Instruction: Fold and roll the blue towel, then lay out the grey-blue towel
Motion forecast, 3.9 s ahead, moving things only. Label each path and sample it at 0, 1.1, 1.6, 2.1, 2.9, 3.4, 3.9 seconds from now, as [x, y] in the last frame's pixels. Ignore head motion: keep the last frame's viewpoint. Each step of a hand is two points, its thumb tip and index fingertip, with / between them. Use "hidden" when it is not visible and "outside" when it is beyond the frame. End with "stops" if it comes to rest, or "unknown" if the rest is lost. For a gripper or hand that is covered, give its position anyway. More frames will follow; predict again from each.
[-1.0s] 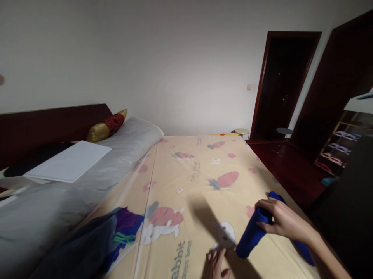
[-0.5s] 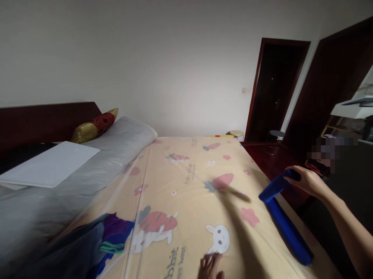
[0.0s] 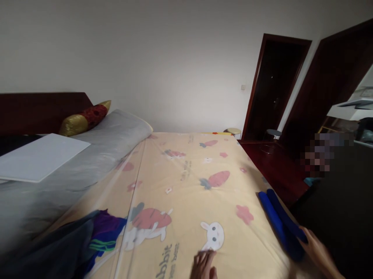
rolled dark blue towel: [286, 215] [289, 225] stops
grey-blue towel: [55, 248] [55, 248] outside [140, 244] outside [210, 244] [202, 246]
left hand: [209, 271]/[217, 252] [100, 240]/[97, 232] [31, 274]/[33, 270] [146, 206]/[148, 199] [206, 242]/[206, 237] [140, 217]/[143, 213] unknown

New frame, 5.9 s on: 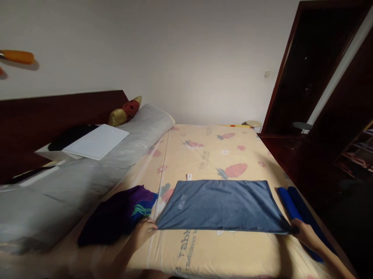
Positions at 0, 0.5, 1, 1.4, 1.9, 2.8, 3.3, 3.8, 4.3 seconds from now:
grey-blue towel: [225, 205] [224, 215] [223, 222] [223, 221] [223, 222] [222, 215] stops
right hand: [295, 233]/[293, 232] [303, 247]/[301, 248] [300, 247]/[291, 245] [230, 228]/[230, 215] [233, 234]/[233, 219] [261, 216]/[264, 206] [257, 200]/[260, 191] [257, 201]/[260, 191] [242, 202]/[242, 193]

